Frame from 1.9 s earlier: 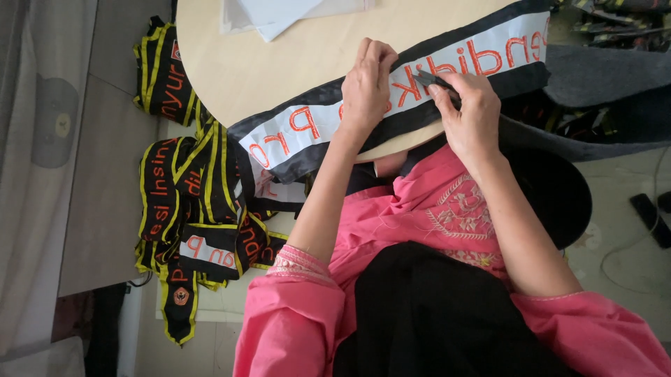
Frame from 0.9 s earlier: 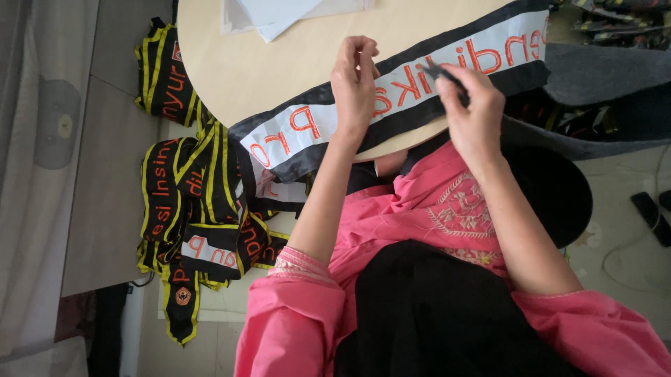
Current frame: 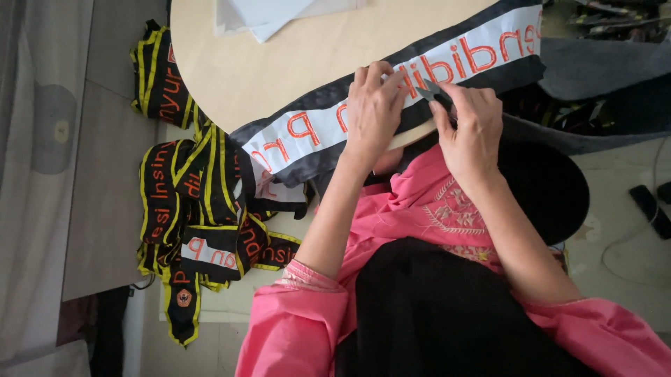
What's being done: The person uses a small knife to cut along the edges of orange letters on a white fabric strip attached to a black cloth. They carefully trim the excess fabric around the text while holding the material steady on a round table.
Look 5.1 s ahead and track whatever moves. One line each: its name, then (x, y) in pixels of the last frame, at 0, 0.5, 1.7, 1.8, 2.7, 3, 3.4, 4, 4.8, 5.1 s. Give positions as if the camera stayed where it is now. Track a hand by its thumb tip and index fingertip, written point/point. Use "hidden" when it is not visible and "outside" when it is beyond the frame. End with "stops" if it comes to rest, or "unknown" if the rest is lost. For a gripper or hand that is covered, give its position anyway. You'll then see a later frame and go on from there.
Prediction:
small black thread snips: (435, 94) (429, 90) (420, 86) stops
right hand: (434, 103)/(440, 86) (427, 98)/(437, 84) (418, 92)/(426, 80) stops

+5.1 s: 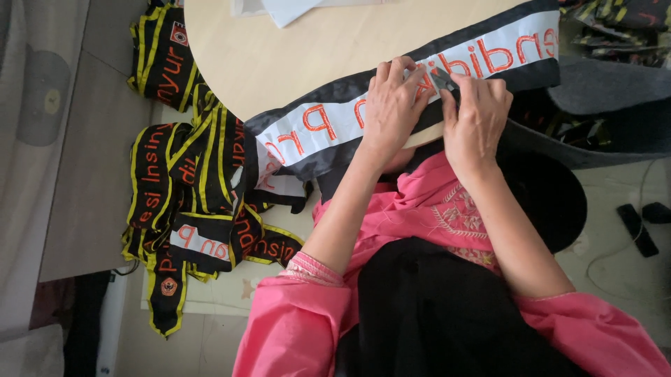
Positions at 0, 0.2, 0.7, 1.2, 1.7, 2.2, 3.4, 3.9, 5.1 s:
small black thread snips: (445, 82) (443, 81) (443, 85) (463, 81) (468, 84) (460, 90) stops
left hand: (431, 88)/(422, 69) (431, 88)/(422, 69) (429, 87)/(420, 66) (444, 82)/(438, 73) (433, 74)/(435, 77) (434, 69)/(429, 75) (434, 70)/(431, 75) (430, 65)/(428, 71) (437, 70)/(432, 74)
right hand: (444, 88)/(451, 76) (442, 87)/(452, 74) (444, 92)/(448, 81) (461, 89)/(469, 76) (468, 92)/(475, 79) (460, 97)/(466, 85) (462, 96)/(467, 85) (465, 90)/(468, 80) (467, 97)/(469, 87)

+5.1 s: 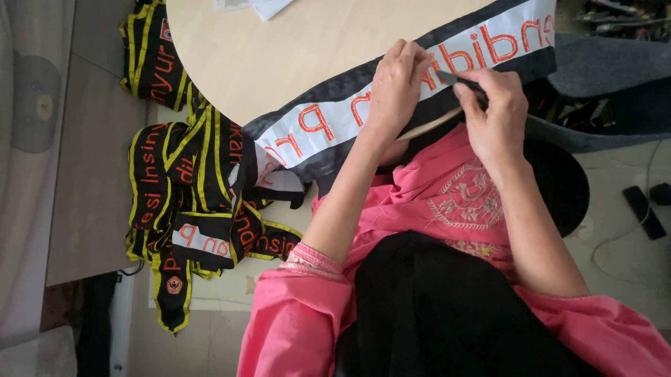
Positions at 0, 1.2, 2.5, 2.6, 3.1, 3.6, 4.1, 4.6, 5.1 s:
black sash with white strip and orange letters: (427, 82) (412, 82) (410, 81) (409, 79) (427, 81) (427, 79) (429, 73) (431, 71) (427, 78)
small black thread snips: (453, 81) (467, 69) (451, 30) (467, 48) (447, 83) (451, 77) (444, 68) (458, 63) (444, 79)
left hand: (426, 59)/(422, 63) (396, 39)/(399, 47) (408, 99)/(382, 58) (405, 98)/(398, 70) (417, 84)/(419, 76) (417, 80)/(416, 80) (425, 71)/(416, 80) (425, 63)/(423, 72) (425, 59)/(423, 67)
right hand: (458, 87)/(459, 75) (468, 73)/(471, 63) (475, 32)/(467, 33) (455, 56)/(450, 43) (449, 94)/(454, 74) (453, 86)/(459, 69) (444, 75)/(451, 58) (462, 69)/(463, 58) (443, 80)/(446, 67)

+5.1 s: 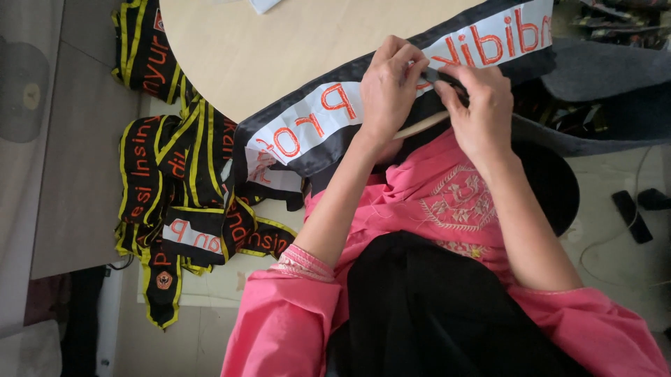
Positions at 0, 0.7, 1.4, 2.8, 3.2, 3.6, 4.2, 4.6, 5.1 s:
black sash with white strip and orange letters: (424, 78) (397, 88) (394, 92) (389, 84) (391, 81) (386, 86) (387, 96) stops
small black thread snips: (440, 79) (433, 73) (420, 101) (423, 78) (418, 68) (421, 63) (409, 101) (402, 91) (406, 90)
left hand: (422, 58)/(420, 66) (489, 119)/(504, 83) (381, 96)/(381, 89) (374, 53)/(376, 60) (382, 56)/(382, 61) (556, 142)/(572, 126) (382, 109)/(375, 96) (380, 89)/(377, 94) (372, 82)/(372, 91)
right hand: (439, 80)/(443, 67) (436, 88)/(493, 75) (419, 108)/(422, 90) (422, 84)/(425, 73) (416, 72)/(423, 64) (421, 75)/(458, 70) (405, 111)/(410, 95) (403, 96)/(405, 81) (409, 97)/(408, 84)

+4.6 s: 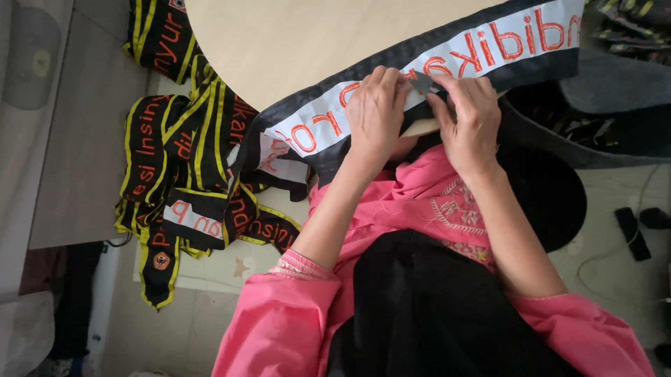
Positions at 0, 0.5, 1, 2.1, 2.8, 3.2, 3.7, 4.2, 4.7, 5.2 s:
black sash with white strip and orange letters: (411, 92) (409, 90) (410, 84) (409, 90) (408, 91) (406, 91) (406, 85) (417, 84) (424, 64) (418, 52)
small black thread snips: (428, 86) (432, 85) (422, 92) (420, 110) (414, 104) (407, 106) (398, 104) (426, 82) (476, 15) (491, 1)
left hand: (404, 82)/(400, 88) (397, 75)/(396, 83) (402, 77)/(402, 81) (385, 92)/(384, 102) (382, 84)/(384, 84) (384, 80)/(384, 76) (396, 73)/(395, 70) (474, 146)/(484, 128) (399, 86)/(397, 54) (452, 44)/(450, 36)
right hand: (429, 91)/(433, 76) (434, 93)/(435, 79) (415, 96)/(417, 85) (423, 116)/(425, 98) (416, 112)/(416, 97) (407, 112)/(407, 100) (397, 109)/(398, 99) (427, 98)/(442, 77) (475, 20)/(473, 4) (492, 7)/outside

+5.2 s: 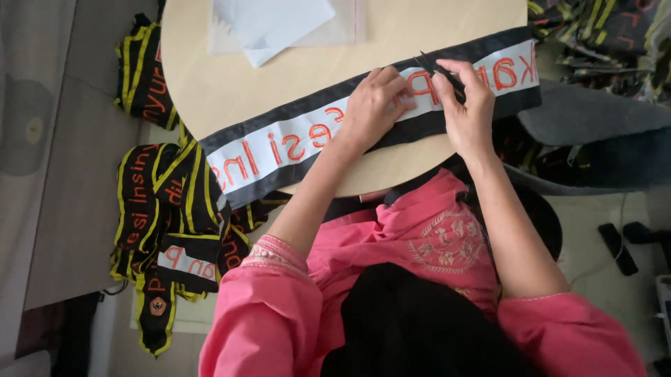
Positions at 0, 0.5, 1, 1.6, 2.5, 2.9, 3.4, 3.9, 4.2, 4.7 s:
black sash with white strip and orange letters: (380, 113) (377, 109) (379, 113) (375, 115) (368, 119) (371, 124) (374, 124) stops
small black thread snips: (437, 71) (448, 81) (440, 80) (434, 101) (454, 90) (404, 120) (398, 109) (397, 108) (397, 109) (402, 114)
left hand: (411, 102)/(408, 96) (388, 75)/(390, 79) (407, 84)/(403, 92) (407, 84)/(406, 90) (438, 130)/(449, 123) (367, 139)/(371, 119) (383, 123)/(375, 115) (381, 106)/(380, 115) (377, 105)/(377, 115) (379, 103)/(381, 108)
right hand: (438, 77)/(438, 63) (438, 81)/(436, 68) (438, 83)/(436, 69) (439, 107)/(441, 94) (448, 94)/(456, 78) (401, 132)/(405, 112) (395, 118)/(399, 102) (396, 117)/(401, 102) (398, 116)/(401, 106) (405, 122)/(406, 109)

